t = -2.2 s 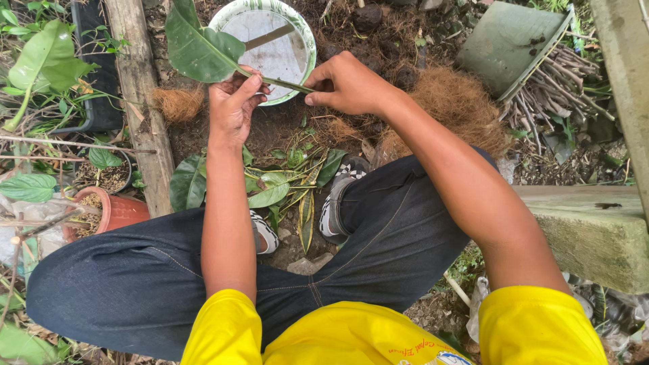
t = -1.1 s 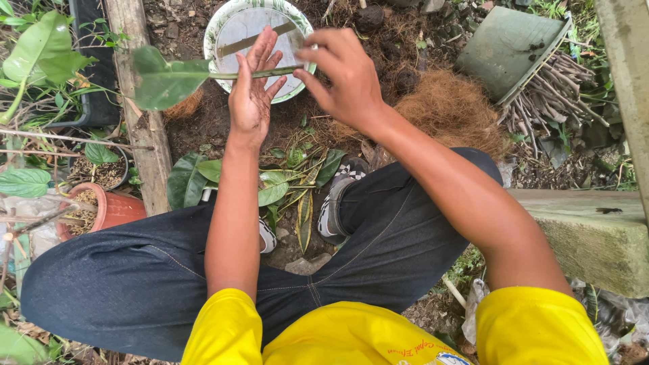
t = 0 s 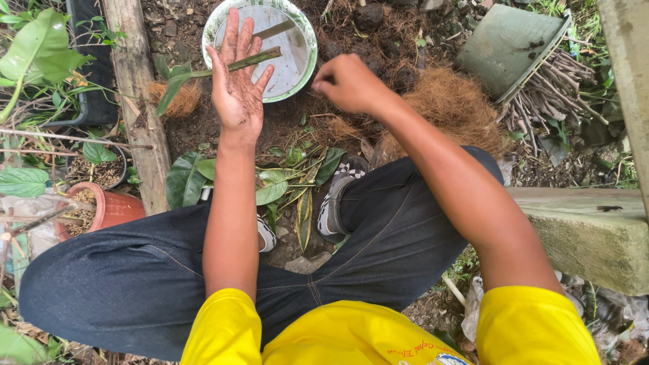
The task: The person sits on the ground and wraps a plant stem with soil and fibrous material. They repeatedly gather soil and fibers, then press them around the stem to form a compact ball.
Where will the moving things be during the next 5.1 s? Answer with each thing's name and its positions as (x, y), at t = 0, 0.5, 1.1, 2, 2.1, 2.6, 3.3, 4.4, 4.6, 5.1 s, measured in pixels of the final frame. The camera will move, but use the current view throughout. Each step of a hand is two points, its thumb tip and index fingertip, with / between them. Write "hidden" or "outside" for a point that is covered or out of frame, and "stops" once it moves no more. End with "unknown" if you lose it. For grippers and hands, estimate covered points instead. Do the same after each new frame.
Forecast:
plant cutting with a large green leaf: (197, 74) (196, 75) (208, 66) (215, 60) (215, 61) (211, 58) (213, 59) (217, 60) (217, 61) (218, 68)
left hand: (207, 54)/(232, 16) (210, 54)/(241, 18) (244, 56)/(271, 30) (243, 61)/(273, 37) (244, 61)/(273, 37) (243, 60)/(270, 39) (245, 64)/(275, 45) (251, 65)/(282, 47) (252, 64)/(283, 47) (261, 65)/(280, 49)
right hand: (315, 86)/(312, 85) (327, 57)/(330, 44) (306, 84)/(302, 73) (299, 112)/(298, 100) (299, 112)/(297, 99) (297, 114)/(296, 91) (296, 115)/(295, 98) (300, 118)/(300, 105) stops

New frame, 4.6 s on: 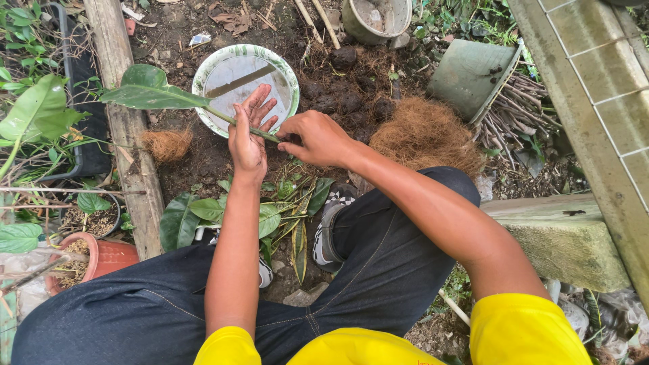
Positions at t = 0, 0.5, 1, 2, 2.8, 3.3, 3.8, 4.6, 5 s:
left hand: (233, 105)/(261, 87) (241, 104)/(259, 89) (250, 105)/(263, 90) (260, 108)/(266, 93) (243, 103)/(263, 93) stops
right hand: (282, 149)/(281, 137) (282, 152)/(283, 140) (282, 152)/(281, 140) (286, 151)/(285, 139) (281, 149)/(275, 130) (283, 142)/(279, 132) (288, 142)/(280, 134) (293, 139)/(281, 131) (290, 135)/(287, 121)

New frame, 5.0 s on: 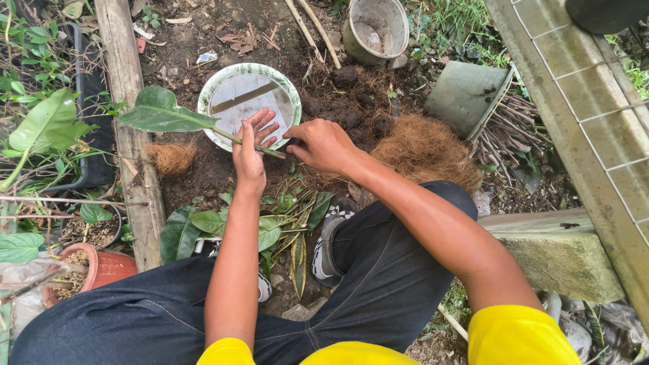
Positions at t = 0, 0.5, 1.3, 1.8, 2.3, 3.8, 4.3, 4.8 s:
plant cutting with a large green leaf: (208, 126) (205, 124) (202, 125) (203, 127) (198, 132) (182, 126) stops
left hand: (243, 121)/(264, 110) (242, 120)/(263, 109) (228, 119)/(263, 101) (226, 119)/(264, 101) (225, 122)/(256, 103) (213, 112)/(235, 91) (214, 106)/(241, 90) (214, 108)/(240, 91)
right hand: (291, 150)/(288, 137) (280, 163)/(283, 147) (281, 163)/(281, 152) (281, 163)/(278, 152) (287, 137)/(285, 121) (323, 148)/(322, 144) (327, 175)/(323, 169) (327, 163)/(324, 160)

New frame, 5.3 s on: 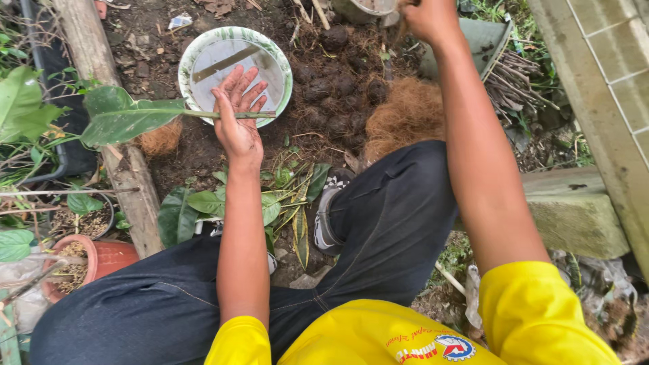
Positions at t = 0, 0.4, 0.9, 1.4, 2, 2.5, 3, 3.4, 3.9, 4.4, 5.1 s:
plant cutting with a large green leaf: (180, 111) (197, 109) (190, 106) (181, 106) (194, 105) (191, 106) (188, 107) (188, 109) (184, 112) (158, 119) (168, 117)
left hand: (212, 91)/(239, 69) (229, 92)/(255, 74) (222, 88)/(244, 69) (208, 86)/(229, 68) (220, 87)/(241, 72) (217, 87)/(238, 72) (214, 88)/(235, 72) (213, 89)/(235, 74) (206, 93)/(228, 76) (175, 95)/(196, 76) (188, 94)/(209, 75)
right hand: (405, 5)/(405, 6) (410, 120)/(415, 119) (390, 29)/(409, 18) (327, 86)/(325, 77) (322, 105)/(327, 85) (321, 108)/(320, 90) (326, 94)/(334, 85) (327, 92)/(334, 92) (323, 90)/(330, 77) (267, 97)/(274, 96) (310, 90)/(312, 91)

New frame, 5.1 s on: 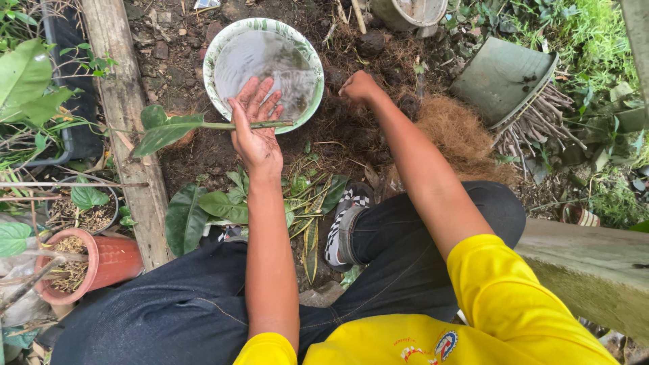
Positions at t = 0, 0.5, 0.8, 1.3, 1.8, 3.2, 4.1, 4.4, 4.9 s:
plant cutting with a large green leaf: (202, 125) (203, 127) (204, 124) (214, 122) (247, 108) (228, 114) (212, 116) stops
left hand: (229, 102)/(252, 80) (231, 105)/(252, 82) (231, 103)/(255, 82) (242, 102)/(266, 82) (283, 100)/(308, 79) (268, 101)/(285, 129) (243, 102)/(265, 127) (245, 102)/(267, 128) (250, 102)/(272, 127)
right hand: (341, 93)/(342, 93) (349, 106)/(355, 99) (359, 96)/(361, 93) (371, 84)/(372, 82) (345, 96)/(339, 84) (316, 134)/(324, 91) (335, 110)/(345, 95) (349, 100)/(357, 84) (362, 95)/(370, 89)

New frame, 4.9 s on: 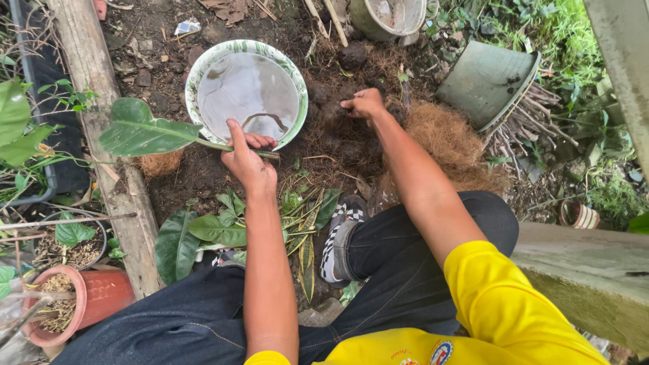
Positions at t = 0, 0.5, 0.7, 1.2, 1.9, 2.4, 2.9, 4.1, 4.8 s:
plant cutting with a large green leaf: (194, 139) (196, 137) (196, 137) (197, 135) (227, 121) (228, 129) (191, 141) (185, 153) (181, 159)
clump of dark soil and fibers: hidden hidden (360, 104) (362, 81) (313, 112) (291, 138) (270, 162) (260, 164) (255, 169)
left hand: (227, 124)/(251, 147) (230, 121)/(253, 145) (230, 121)/(253, 144) (232, 120)/(255, 144) (257, 121)/(284, 119) (251, 129)/(276, 129) (238, 133)/(257, 151) (213, 140)/(238, 153) (208, 147)/(235, 159)
right hand: (344, 106)/(352, 99) (345, 104)/(353, 98) (342, 100)/(344, 96) (350, 84)/(353, 81) (309, 122)/(299, 109) (294, 181)/(271, 158) (282, 183)/(276, 147) (275, 168)/(272, 155) (269, 177)/(267, 162)

